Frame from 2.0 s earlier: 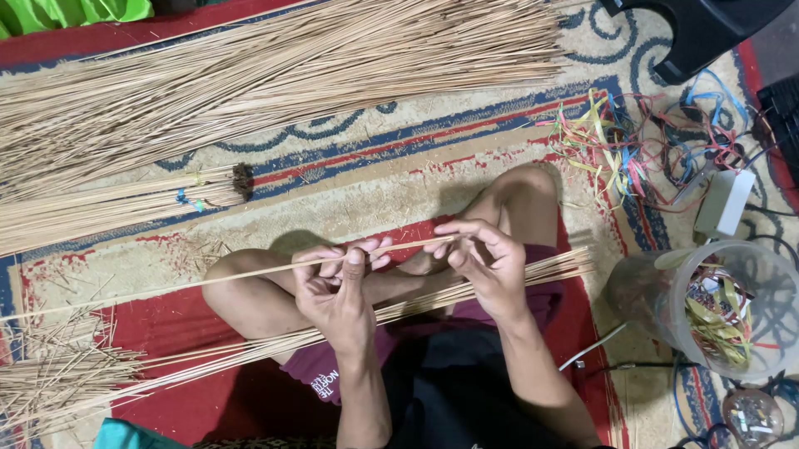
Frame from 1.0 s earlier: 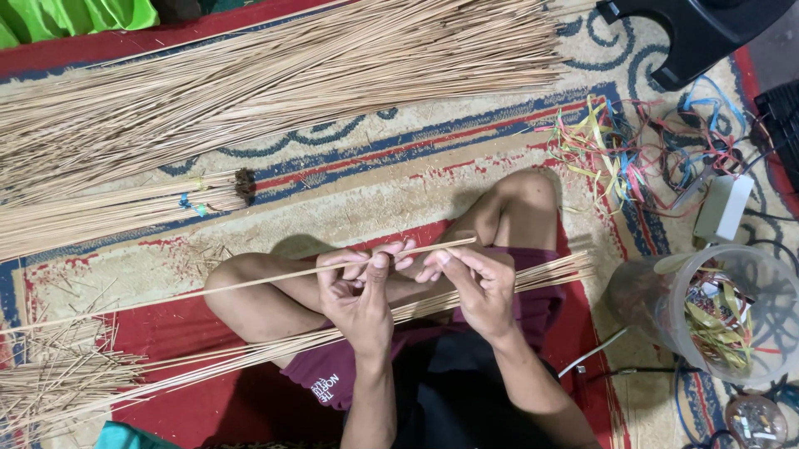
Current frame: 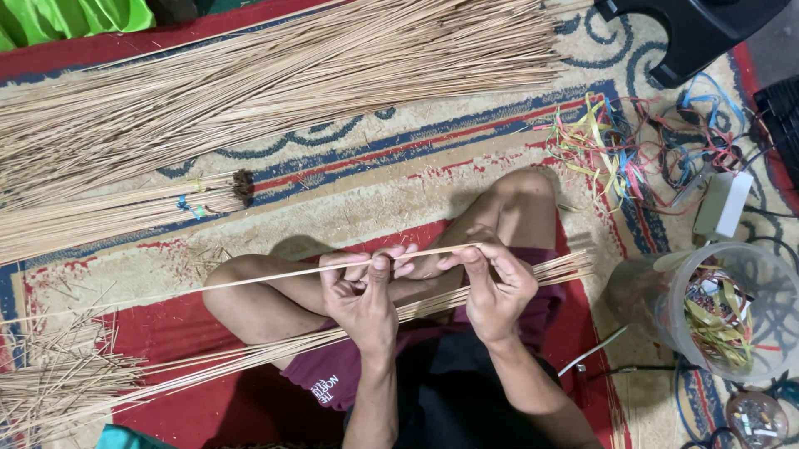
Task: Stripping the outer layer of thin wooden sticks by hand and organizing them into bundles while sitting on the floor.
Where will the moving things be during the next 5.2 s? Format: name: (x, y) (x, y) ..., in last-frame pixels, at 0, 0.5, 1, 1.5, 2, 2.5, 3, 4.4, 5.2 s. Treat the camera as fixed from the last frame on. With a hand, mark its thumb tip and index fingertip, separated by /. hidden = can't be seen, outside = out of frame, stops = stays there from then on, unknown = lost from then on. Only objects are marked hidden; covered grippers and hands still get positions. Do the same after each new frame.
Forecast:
long thin wooden stick: (237, 283) (241, 287) (238, 283) (239, 286) (236, 303) (241, 306) (245, 308) (239, 283) (239, 286)
left hand: (380, 253)/(366, 258) (379, 255)/(365, 262) (377, 250)/(364, 259) (366, 259)/(356, 266) (376, 253)/(365, 260) (382, 254)/(369, 260) (402, 251)/(385, 260) (377, 251)/(363, 259) (383, 255)/(368, 263)
right hand: (468, 248)/(453, 254) (441, 254)/(434, 265) (464, 252)/(442, 225) (456, 240)/(437, 252) (469, 230)/(449, 239) (474, 229)/(456, 238) (446, 244)/(434, 257) (453, 247)/(444, 254) (475, 247)/(456, 268)

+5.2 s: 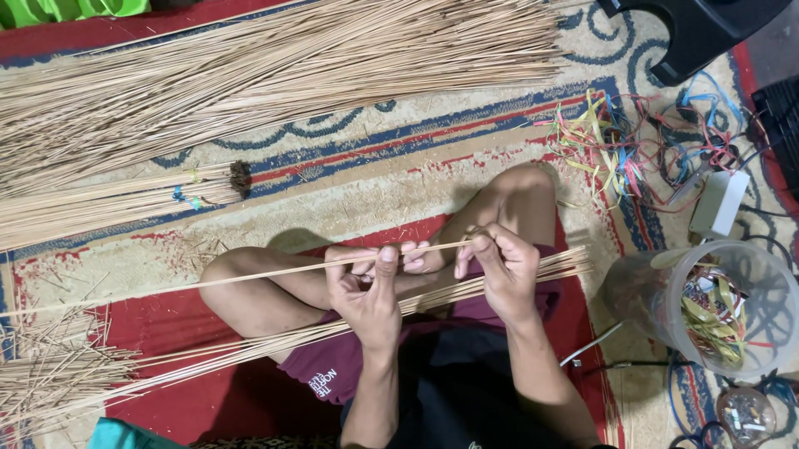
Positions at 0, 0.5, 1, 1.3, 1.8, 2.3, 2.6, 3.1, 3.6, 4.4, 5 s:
long thin wooden stick: (240, 277) (238, 275) (241, 278) (244, 286) (244, 291) (238, 291) (238, 304) (241, 301) (236, 297) (236, 255) (248, 281)
left hand: (386, 248)/(370, 256) (384, 245)/(370, 253) (389, 247)/(373, 254) (393, 249)/(378, 254) (399, 252)/(381, 257) (372, 250)/(358, 255) (372, 254)/(359, 258) (386, 245)/(373, 252) (386, 244)/(371, 249) (388, 239)/(368, 236) (406, 238)/(400, 234)
right hand: (480, 240)/(459, 262) (466, 236)/(450, 241) (521, 205)/(481, 241) (455, 232)/(446, 235) (532, 199)/(514, 210) (489, 242)/(467, 218) (450, 229)/(452, 227) (447, 252)/(443, 250) (490, 234)/(453, 243) (493, 218)/(474, 220) (470, 220)/(461, 223)

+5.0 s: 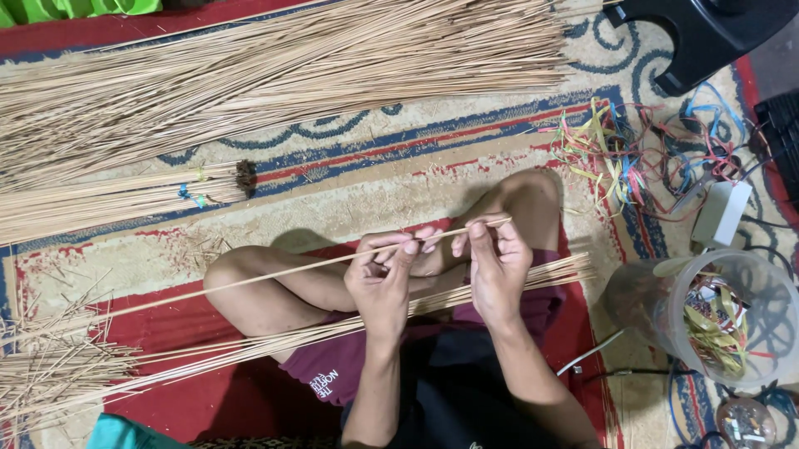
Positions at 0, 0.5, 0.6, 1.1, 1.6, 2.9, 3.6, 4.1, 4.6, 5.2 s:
long thin wooden stick: (256, 278) (250, 263) (250, 263) (253, 262) (248, 273) (252, 276) (255, 267) (255, 267) (259, 263) (253, 262)
left hand: (413, 239)/(407, 235) (390, 234)/(388, 236) (389, 233)/(388, 239) (386, 242)/(385, 250) (388, 249)/(390, 254) (389, 248)/(385, 251) (387, 247)/(385, 251) (389, 246)/(387, 252) (390, 249)/(391, 252) (367, 244)/(365, 253)
right hand: (477, 223)/(467, 225) (462, 237)/(453, 228) (455, 247)/(454, 225) (472, 243)/(460, 236) (485, 227)/(476, 251) (485, 241)/(473, 252) (480, 250)/(452, 255) (485, 250)/(456, 258) (510, 257)/(462, 265) (471, 250)/(453, 254)

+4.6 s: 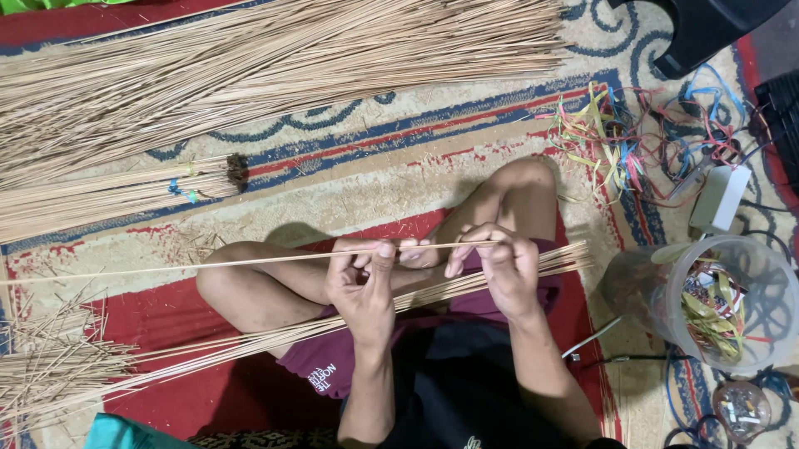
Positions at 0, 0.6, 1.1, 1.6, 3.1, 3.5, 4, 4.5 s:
left hand: (382, 243)/(383, 246) (358, 238)/(356, 248) (352, 242)/(354, 250) (376, 236)/(374, 244) (385, 244)/(383, 251) (366, 239)/(364, 246) (355, 238)/(356, 248) (395, 241)/(389, 249)
right hand: (504, 249)/(456, 258) (464, 243)/(446, 247) (456, 238)/(441, 245) (467, 226)/(457, 232) (505, 219)/(466, 242) (475, 232)/(448, 231) (456, 247)/(445, 223) (495, 216)/(473, 236)

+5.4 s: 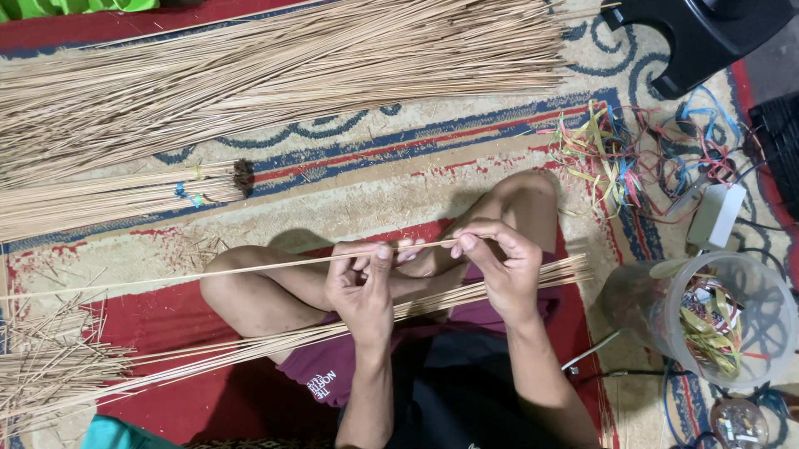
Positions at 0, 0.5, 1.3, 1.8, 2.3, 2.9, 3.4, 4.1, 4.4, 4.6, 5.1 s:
long thin wooden stick: (241, 269) (242, 293) (248, 287) (243, 264) (241, 257) (270, 235) (294, 242) (278, 254) (252, 255) (237, 256) (229, 245)
left hand: (382, 244)/(380, 251) (402, 246)/(393, 249) (405, 240)/(399, 247) (386, 234)/(382, 235) (389, 229)/(384, 227) (248, 238)/(248, 243) (348, 229)/(343, 225) (391, 228)/(388, 222) (395, 227)/(389, 224) (405, 226)/(396, 224) (392, 225)/(385, 228)
right hand: (459, 236)/(454, 234) (468, 232)/(464, 227) (449, 236)/(439, 242) (479, 249)/(455, 218) (487, 215)/(482, 213) (555, 167)/(549, 178) (513, 187)/(509, 191) (509, 200)/(496, 201) (463, 217)/(452, 224) (455, 222)/(444, 228) (444, 237)/(442, 228)

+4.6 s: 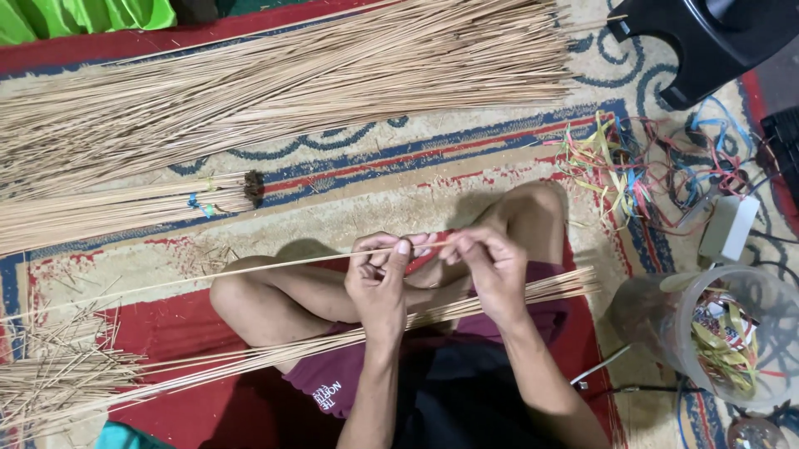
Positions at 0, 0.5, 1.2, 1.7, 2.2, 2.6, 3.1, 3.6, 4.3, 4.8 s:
long thin wooden stick: (245, 269) (237, 259) (238, 264) (240, 279) (243, 275) (240, 266) (245, 280) (243, 262) (240, 251) (266, 217)
left hand: (409, 240)/(400, 238) (395, 239)/(388, 243) (385, 225)/(382, 241) (393, 235)/(384, 261) (398, 235)/(384, 264) (391, 232)/(377, 263) (393, 236)/(376, 263) (380, 235)/(371, 259) (401, 217)/(392, 232) (334, 205)/(343, 213)
right hand: (458, 236)/(447, 242) (447, 252)/(445, 243) (453, 232)/(452, 220) (474, 229)/(453, 232) (463, 240)/(455, 230) (454, 243)/(450, 231) (469, 226)/(448, 223) (442, 238)/(429, 241) (438, 211)/(432, 217) (498, 168)/(499, 165)

